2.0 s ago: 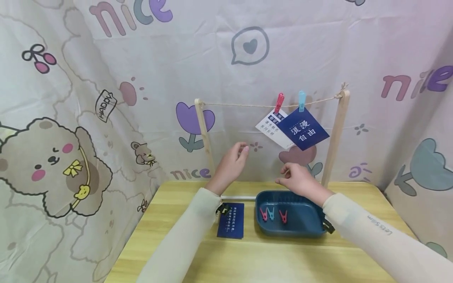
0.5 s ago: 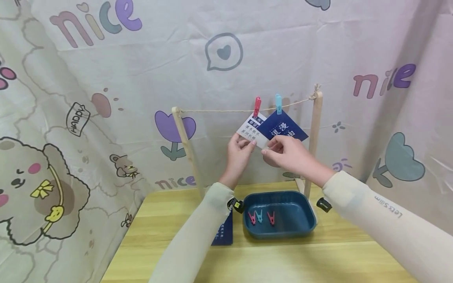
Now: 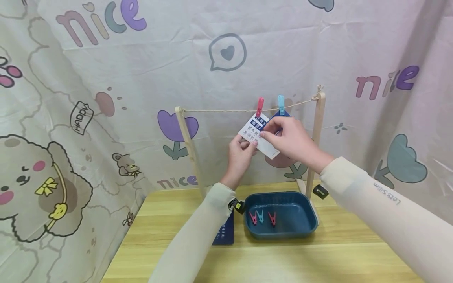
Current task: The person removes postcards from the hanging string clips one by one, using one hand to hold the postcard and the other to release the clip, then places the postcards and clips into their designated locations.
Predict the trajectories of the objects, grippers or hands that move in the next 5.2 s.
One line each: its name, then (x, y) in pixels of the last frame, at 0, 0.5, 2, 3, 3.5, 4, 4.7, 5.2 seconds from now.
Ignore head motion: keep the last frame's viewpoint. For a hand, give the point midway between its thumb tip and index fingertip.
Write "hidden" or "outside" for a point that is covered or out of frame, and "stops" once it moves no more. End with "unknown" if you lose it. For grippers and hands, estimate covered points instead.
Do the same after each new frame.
white postcard with blue stripes: (260, 137) (260, 138) (260, 139) (255, 142) (251, 144) (249, 146) (246, 153) (243, 161)
red clothespin: (260, 108) (260, 108) (259, 109) (259, 99) (257, 103) (255, 113) (256, 137) (257, 146)
left hand: (251, 138) (251, 138) (250, 138) (243, 143) (237, 145) (234, 147) (231, 153) (229, 158)
right hand: (259, 132) (259, 101) (258, 96) (258, 89) (257, 94) (255, 103) (254, 123) (256, 133)

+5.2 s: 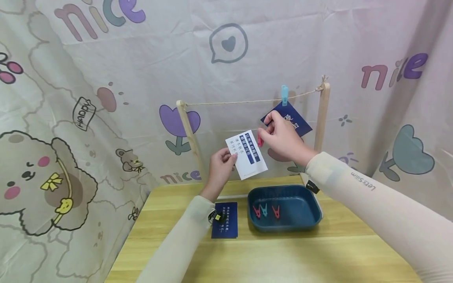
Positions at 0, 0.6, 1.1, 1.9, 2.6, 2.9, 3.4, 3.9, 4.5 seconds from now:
white postcard with blue stripes: (246, 155) (244, 162) (239, 170) (235, 180) (232, 189) (231, 192) (230, 199) (229, 208) (227, 213)
red clothespin: (260, 140) (265, 151) (272, 163) (277, 175) (279, 184) (280, 189) (283, 196) (284, 205) (285, 209)
left hand: (232, 153) (229, 158) (225, 165) (221, 175) (219, 184) (218, 187) (218, 193) (217, 200) (216, 205)
right hand: (258, 127) (262, 142) (268, 155) (272, 168) (274, 178) (276, 183) (280, 191) (279, 200) (281, 206)

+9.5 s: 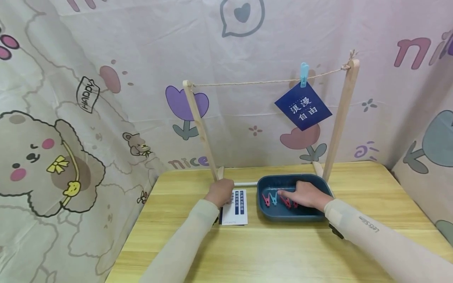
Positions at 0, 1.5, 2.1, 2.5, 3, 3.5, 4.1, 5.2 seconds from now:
white postcard with blue stripes: (236, 208) (231, 195) stops
left hand: (225, 200) (241, 184) (271, 145) (277, 132) (281, 115) (291, 118) (299, 121) (301, 123)
right hand: (286, 198) (286, 184) (288, 163) (294, 153) (305, 141) (315, 130) (317, 124) (317, 69)

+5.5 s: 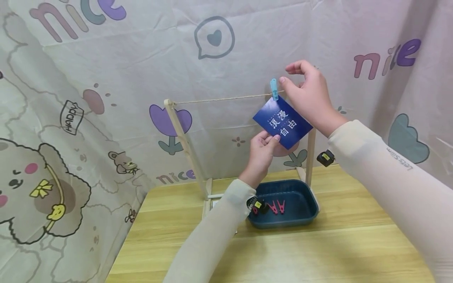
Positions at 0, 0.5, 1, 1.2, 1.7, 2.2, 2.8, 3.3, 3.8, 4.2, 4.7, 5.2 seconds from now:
navy postcard with large white characters: (283, 123) (283, 122) (282, 124) (282, 124) (283, 125) (282, 125) (281, 126) (280, 129) (278, 132) (276, 133) stops
light blue clothespin: (275, 89) (275, 89) (275, 89) (275, 91) (275, 93) (275, 93) (277, 87) (277, 82) (278, 81) (277, 77) (277, 74) (274, 86)
left hand: (277, 132) (278, 132) (278, 133) (277, 134) (278, 135) (278, 135) (278, 136) (275, 138) (271, 141) (270, 141) stops
right hand: (280, 71) (277, 70) (274, 74) (272, 73) (269, 77) (272, 76) (271, 67) (270, 61) (272, 60) (272, 54) (272, 52) (269, 66)

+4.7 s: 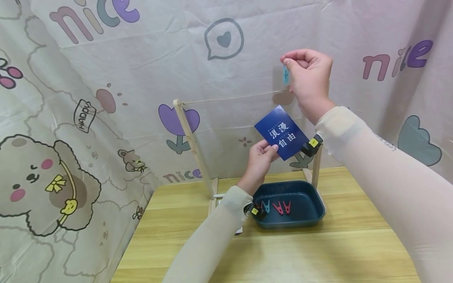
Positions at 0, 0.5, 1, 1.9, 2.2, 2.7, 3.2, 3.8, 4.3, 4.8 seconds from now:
navy postcard with large white characters: (282, 133) (280, 133) (278, 135) (274, 140) (271, 143) (264, 148) (261, 155) (252, 161) (247, 167) (242, 177)
light blue clothespin: (286, 75) (282, 86) (283, 95) (278, 118) (279, 123) (280, 128) (281, 134) (285, 142) (287, 150) (291, 158)
left hand: (275, 141) (273, 142) (269, 142) (264, 145) (261, 147) (254, 152) (250, 158) (242, 164) (237, 170) (230, 179)
right hand: (280, 53) (277, 67) (276, 77) (270, 103) (272, 108) (273, 115) (274, 121) (279, 128) (281, 138) (284, 147)

